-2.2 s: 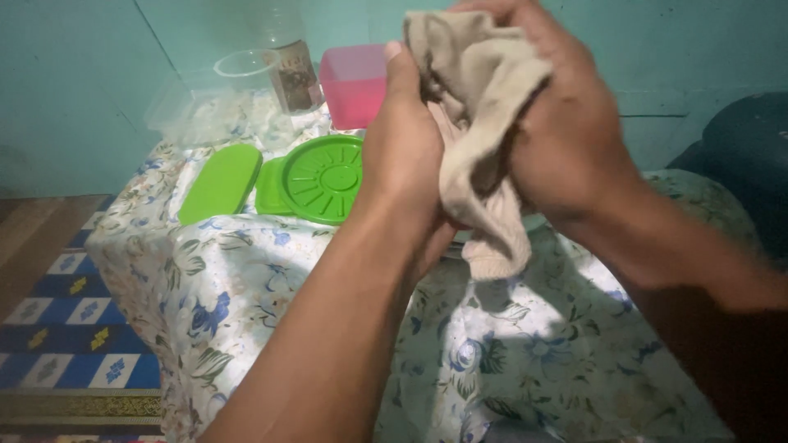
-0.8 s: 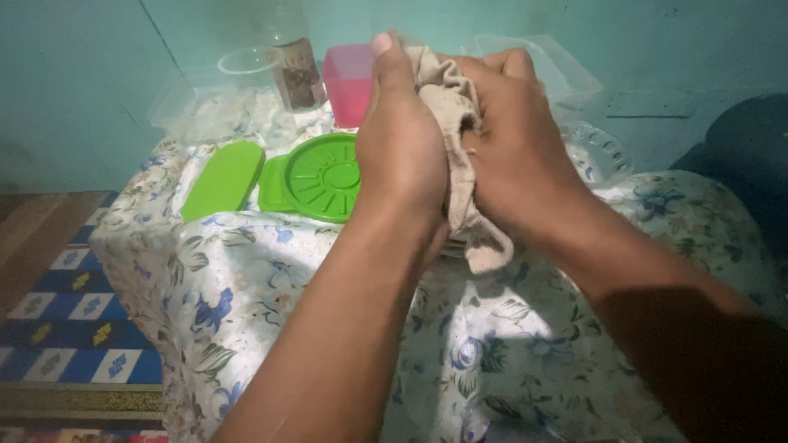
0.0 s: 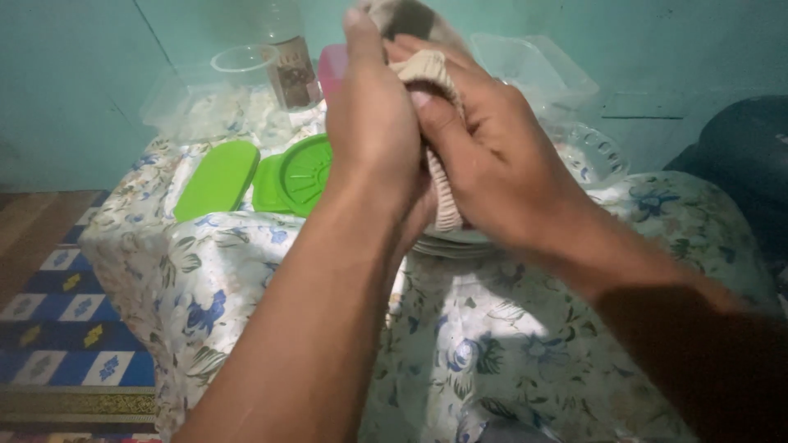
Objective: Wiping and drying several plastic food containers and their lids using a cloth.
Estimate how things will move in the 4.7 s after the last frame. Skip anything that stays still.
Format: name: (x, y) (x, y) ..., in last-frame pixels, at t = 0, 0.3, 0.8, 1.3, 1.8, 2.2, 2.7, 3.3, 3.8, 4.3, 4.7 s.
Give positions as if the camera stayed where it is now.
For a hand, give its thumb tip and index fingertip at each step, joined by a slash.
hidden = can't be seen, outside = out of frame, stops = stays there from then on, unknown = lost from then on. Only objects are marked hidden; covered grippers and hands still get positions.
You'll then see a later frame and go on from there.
beige cloth: (428, 92) (420, 88) (410, 106) (426, 119) (511, 106) (509, 109) (425, 105) (424, 76) (400, 129) (403, 125) (409, 125)
round clear plastic lid: hidden hidden (361, 82) (364, 82) (428, 63) (387, 106) (375, 81) (395, 65) (335, 75) (338, 79) (345, 77)
left hand: (345, 17)/(419, 22) (354, 29)/(428, 22) (326, 25)/(401, 22) (282, 46)/(342, 35) (374, 34)/(351, 28) (367, 1)/(393, 33) outside/(420, 41) outside/(427, 17) outside/(373, 21) outside/(365, 21) outside/(365, 27)
right hand: (422, 98)/(384, 63) (420, 96)/(397, 40) (411, 111)/(373, 62) (430, 131)/(400, 95) (477, 98)/(478, 70) (500, 83)/(490, 65) (425, 127)/(397, 85) (414, 87)/(372, 23) (399, 143)/(354, 104) (410, 138)/(371, 101) (408, 123)/(359, 105)

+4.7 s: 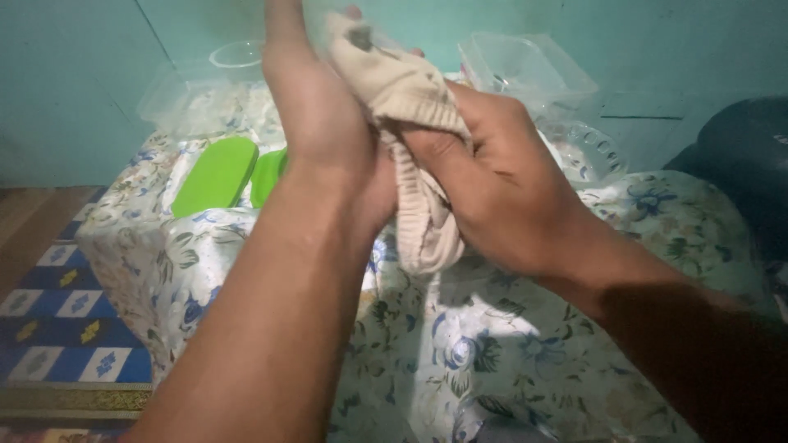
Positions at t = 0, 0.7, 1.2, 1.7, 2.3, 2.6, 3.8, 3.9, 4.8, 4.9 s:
beige cloth: (406, 123) (427, 111) (400, 100) (412, 100) (445, 97) (438, 104) (399, 52) (379, 95) (430, 24) (413, 70)
round clear plastic lid: (342, 74) (390, 79) (373, 88) (343, 63) (412, 66) (405, 68) (393, 95) (355, 70) (389, 50) (366, 51)
left hand: outside/(363, 24) outside/(437, 4) (326, 9)/(426, 25) outside outside outside outside/(410, 2) outside outside outside
right hand: (405, 121)/(356, 103) (407, 62)/(387, 58) (388, 82)/(351, 51) (400, 79)/(363, 70) outside/(446, 19) (437, 20)/(454, 13) (413, 71)/(397, 30) (403, 119)/(378, 71) (427, 41)/(409, 24) (425, 87)/(410, 69)

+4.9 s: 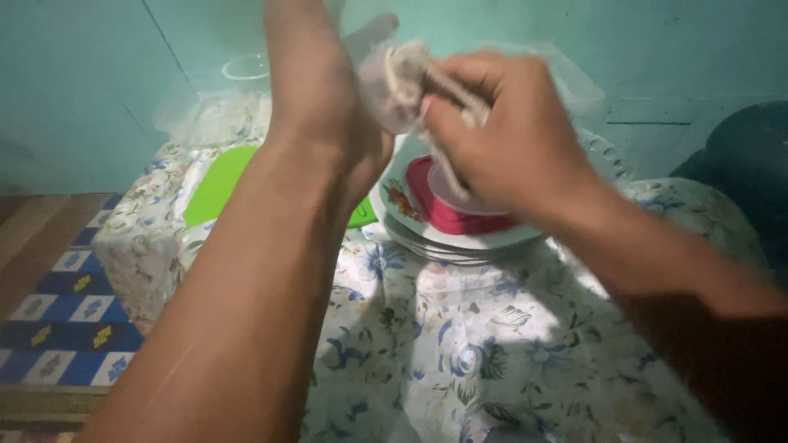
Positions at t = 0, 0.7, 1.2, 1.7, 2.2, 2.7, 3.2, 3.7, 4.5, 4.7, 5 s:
beige cloth: (421, 86) (438, 72) (425, 59) (491, 142) (488, 121) (436, 142) (467, 100) (441, 157) (525, 194) (540, 201) (544, 198)
round clear plastic lid: (376, 68) (412, 105) (424, 110) (362, 84) (433, 89) (387, 134) (420, 133) (393, 120) (396, 130) (409, 157) (433, 171)
red square lid: (462, 201) (462, 201) (462, 201) (462, 201) (462, 201) (462, 201) (462, 201) (462, 201) (462, 201) (443, 194) (440, 187)
left hand: outside outside/(430, 32) (346, 0)/(437, 17) (261, 13)/(339, 29) (389, 46)/(354, 48) (353, 32)/(429, 53) (399, 22)/(462, 67) (347, 37)/(390, 35) (366, 112)/(369, 83) (376, 139)/(397, 117) (398, 146)/(423, 128)
right hand: (433, 103)/(418, 85) (433, 85)/(418, 73) (412, 72)/(391, 57) (491, 92)/(457, 104) (457, 112)/(452, 97) (408, 168)/(391, 125) (439, 90)/(439, 89) (430, 177)/(417, 150) (468, 150)/(533, 181) (466, 172)/(519, 196) (489, 185)/(513, 187)

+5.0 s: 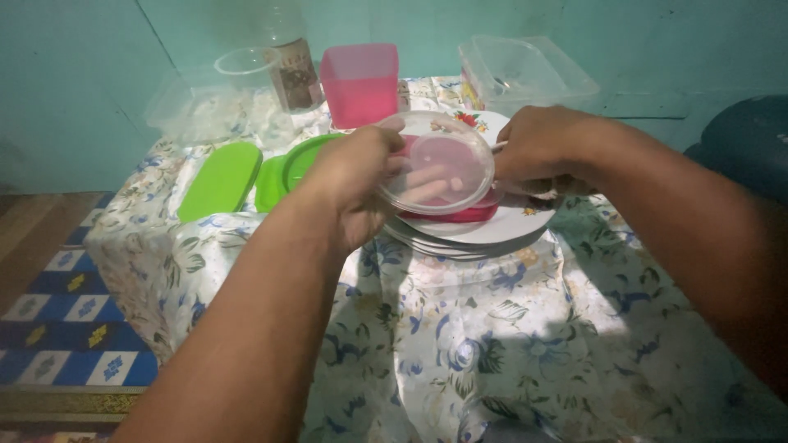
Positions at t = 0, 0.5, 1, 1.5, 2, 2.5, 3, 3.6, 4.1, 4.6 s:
beige cloth: (542, 191) (551, 193) (554, 190) (551, 181) (567, 175) (586, 121) (573, 140) (542, 132) (552, 130) (500, 83)
round clear plastic lid: (431, 162) (447, 166) (445, 173) (436, 168) (434, 154) (442, 152) (458, 172) (467, 180) stops
round clear plastic lid: (465, 170) (469, 166) (465, 164) (464, 154) (483, 138) (516, 75) (524, 49) (452, 88) (407, 58) (466, 115)
left hand: (395, 139)/(420, 121) (413, 146)/(431, 140) (411, 149)/(438, 139) (410, 150)/(427, 126) (398, 123)/(411, 99) (425, 131)/(418, 108) (447, 152)/(429, 138) (373, 32)/(426, 85) outside outside/(524, 25)
right hand: (487, 178)/(511, 180) (477, 193)/(489, 156) (486, 176)/(497, 153) (488, 159)/(497, 159) (520, 139)/(518, 149) (583, 80)/(576, 68) (570, 100)/(563, 85) (537, 106)/(531, 79) (559, 96)/(555, 72) (483, 79)/(462, 31)

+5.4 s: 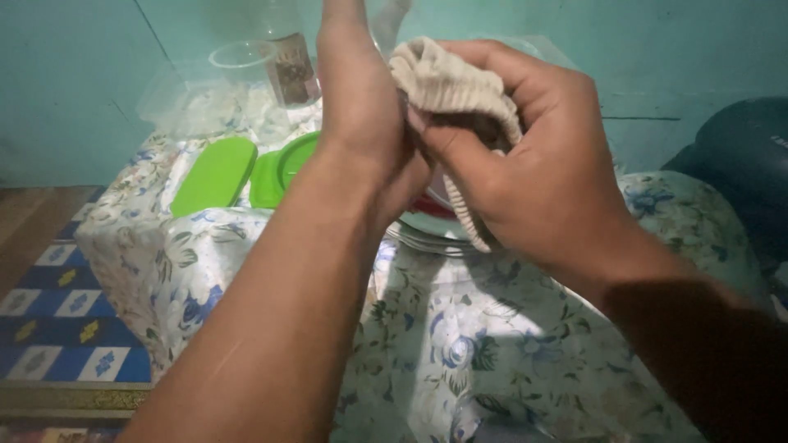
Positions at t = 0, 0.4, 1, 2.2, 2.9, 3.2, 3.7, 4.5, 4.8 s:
beige cloth: (456, 98) (447, 105) (442, 129) (467, 91) (475, 100) (461, 124) (447, 113) (525, 147) (516, 104)
round clear plastic lid: (396, 68) (402, 62) (367, 55) (433, 79) (425, 93) (413, 100) (407, 82) (427, 71) (438, 54)
left hand: outside/(476, 39) outside/(462, 17) outside/(395, 5) outside/(453, 10) outside/(475, 22) outside/(470, 9) outside (390, 26)/(396, 22) (404, 44)/outside
right hand: (418, 120)/(407, 68) (429, 92)/(398, 58) (445, 124)/(399, 61) (461, 85)/(447, 61) (456, 110)/(452, 72) (437, 118)/(415, 93) (441, 103)/(428, 85) (508, 66)/(479, 87) (510, 26)/(516, 9)

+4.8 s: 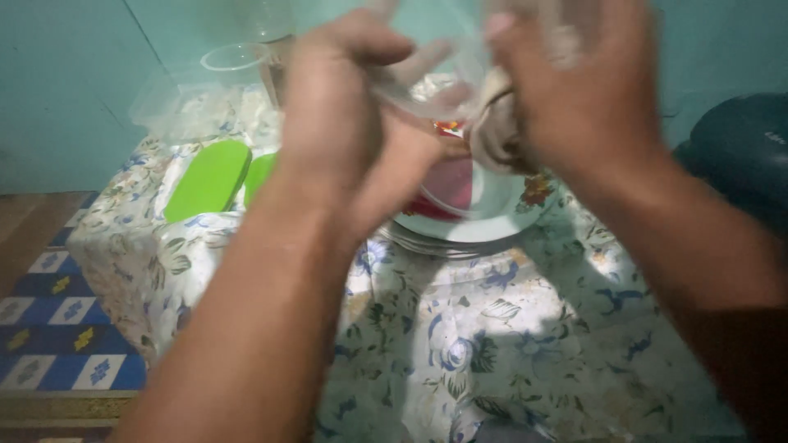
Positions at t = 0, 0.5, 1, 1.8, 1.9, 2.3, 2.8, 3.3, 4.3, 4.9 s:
beige cloth: (511, 105) (459, 68) (515, 33) (404, 35) (373, 42) (415, 52) (408, 65) (448, 71) (434, 79) (427, 79)
round clear plastic lid: (431, 55) (396, 81) (436, 96) (399, 88) (368, 89) (400, 88) (399, 90) (432, 83) (396, 73) (371, 63)
left hand: (397, 45)/outside outside outside outside/(441, 16) (321, 5)/(407, 23) outside/(433, 4) outside/(419, 14) outside outside outside
right hand: (503, 26)/(510, 9) (450, 86)/(428, 17) (455, 4)/(456, 20) (415, 46)/(394, 36) (389, 69)/(351, 36) (405, 27)/(390, 29) (410, 57)/(383, 30) (443, 39)/(413, 24) (423, 53)/(399, 11) (433, 87)/(398, 12)

